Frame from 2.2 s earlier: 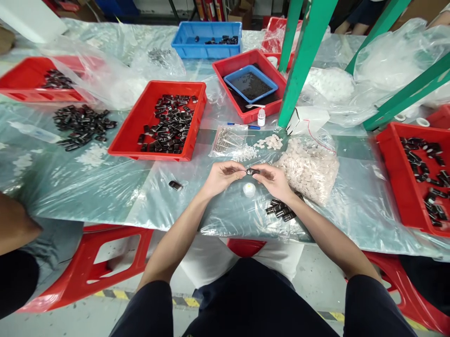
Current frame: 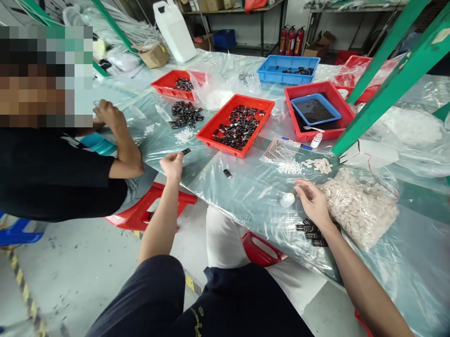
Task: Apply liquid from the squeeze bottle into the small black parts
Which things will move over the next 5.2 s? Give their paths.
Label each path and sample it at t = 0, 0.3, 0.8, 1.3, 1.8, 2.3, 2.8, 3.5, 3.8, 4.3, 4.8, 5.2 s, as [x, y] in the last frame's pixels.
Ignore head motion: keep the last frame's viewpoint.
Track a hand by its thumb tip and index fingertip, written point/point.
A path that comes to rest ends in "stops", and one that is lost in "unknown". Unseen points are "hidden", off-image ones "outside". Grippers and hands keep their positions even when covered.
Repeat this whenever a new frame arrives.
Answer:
small black plastic part: [227, 173] [227, 173] [235, 171] [236, 173] [295, 175] [297, 180] [296, 182] [308, 181] [303, 181] stops
translucent squeeze bottle with yellow tip: [287, 199] [287, 199] [287, 199] [287, 199] [287, 199] [287, 199] [287, 199] [289, 199] [289, 172] [284, 167] [283, 162] [278, 161]
left hand: [181, 152]/[182, 155] [192, 159]/[191, 155] [240, 171]/[243, 171] [235, 175]/[235, 173] [297, 173]/[293, 172] [297, 177]/[294, 181] [292, 178]/[287, 179] [290, 206]/[297, 198] [289, 172]/[295, 169] [292, 168]/[286, 162] [286, 160]/[283, 158] [283, 156]/[281, 162]
right hand: [296, 187]/[293, 181] [296, 187]/[292, 182] [297, 187]/[291, 184] [296, 187]/[291, 184] [296, 185]/[295, 178] [297, 184]/[293, 181] [296, 185]/[294, 181] [309, 182]/[306, 183] [304, 184]/[301, 181] stops

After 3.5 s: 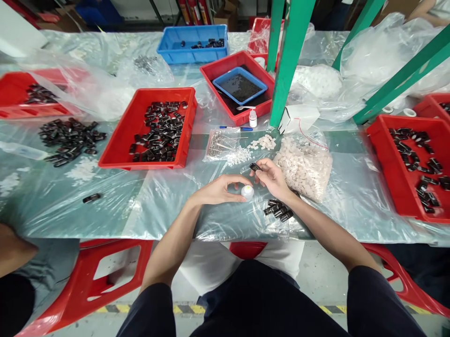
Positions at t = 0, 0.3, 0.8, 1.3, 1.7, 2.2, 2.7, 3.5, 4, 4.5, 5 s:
translucent squeeze bottle with yellow tip: [247, 192] [233, 166] [228, 162] [224, 157] [218, 159] [216, 159] stops
left hand: [248, 201]/[253, 188] [230, 169]/[238, 160] [233, 161]/[229, 155] [223, 155]/[223, 152] [217, 153]/[222, 159] [218, 154]/[220, 159] [220, 158]/[221, 161] stops

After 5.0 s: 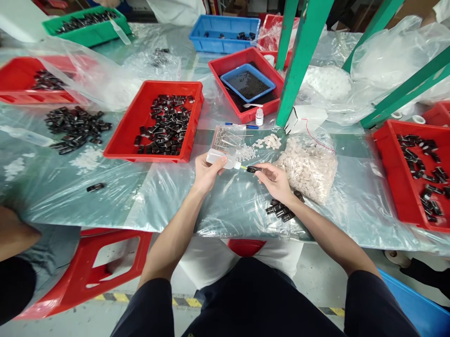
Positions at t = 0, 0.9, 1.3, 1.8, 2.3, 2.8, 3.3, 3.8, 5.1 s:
small black plastic part: [252, 169] [255, 165] [255, 165] [255, 165] [256, 164] [256, 165] [256, 166] [255, 167] [264, 161]
translucent squeeze bottle with yellow tip: [222, 159] [223, 157] [223, 157] [223, 157] [224, 158] [224, 158] [224, 159] [223, 159] [235, 162]
left hand: [228, 156]/[227, 160] [226, 154]/[228, 158] [224, 154]/[228, 157] [224, 153]/[229, 157] [225, 154]/[229, 158] [226, 155]/[228, 159] [227, 156]/[229, 159] [227, 156]/[228, 161] [241, 171]/[232, 157]
right hand: [255, 172]/[252, 169] [257, 170]/[254, 162] [257, 170]/[255, 163] [258, 170]/[255, 163] [259, 169]/[256, 162] [258, 170]/[255, 163] [258, 170]/[256, 163] [258, 170]/[255, 163] [263, 167]/[267, 164]

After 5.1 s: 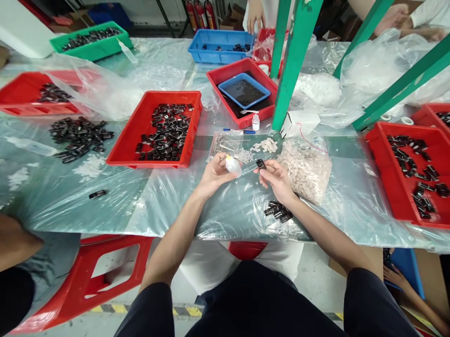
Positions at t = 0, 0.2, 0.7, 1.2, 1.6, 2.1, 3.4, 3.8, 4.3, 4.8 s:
small black plastic part: [261, 164] [262, 164] [258, 168] [251, 175] [248, 178] [248, 179] hidden hidden hidden hidden
small black plastic part: hidden hidden hidden hidden hidden hidden hidden [267, 205] [261, 185] [253, 173]
translucent squeeze bottle with yellow tip: [233, 166] [243, 175] stops
left hand: [239, 174]/[230, 161] [251, 183]/[244, 170] [239, 183]/[237, 183] [239, 174]/[237, 173] [242, 178]/[240, 177] [243, 180]/[244, 177] [159, 142]/[162, 141] [203, 149]/[205, 152] [234, 173]/[239, 164] [240, 176]/[240, 173]
right hand: [260, 170]/[263, 167] [260, 170]/[264, 167] [257, 173]/[261, 169] [250, 180]/[254, 176] [248, 183]/[251, 179] [249, 182]/[251, 181] [251, 183]/[249, 181] [265, 212]/[267, 209] [255, 191]/[259, 188] [255, 176]/[259, 174]

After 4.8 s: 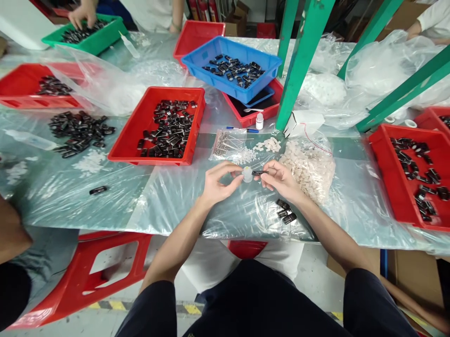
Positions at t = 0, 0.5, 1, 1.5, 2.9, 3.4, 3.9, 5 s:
translucent squeeze bottle with yellow tip: [247, 174] [247, 174] [247, 174] [248, 173] [235, 162] [235, 161] [234, 161] [228, 165]
left hand: [244, 175]/[244, 172] [249, 177]/[251, 178] [245, 191]/[243, 194] [251, 180]/[249, 171] [242, 169]/[236, 161] [242, 169]/[235, 161] [242, 168]/[235, 160] [227, 161]/[235, 158]
right hand: [260, 175]/[263, 173] [255, 181]/[254, 179] [259, 176]/[258, 174] stops

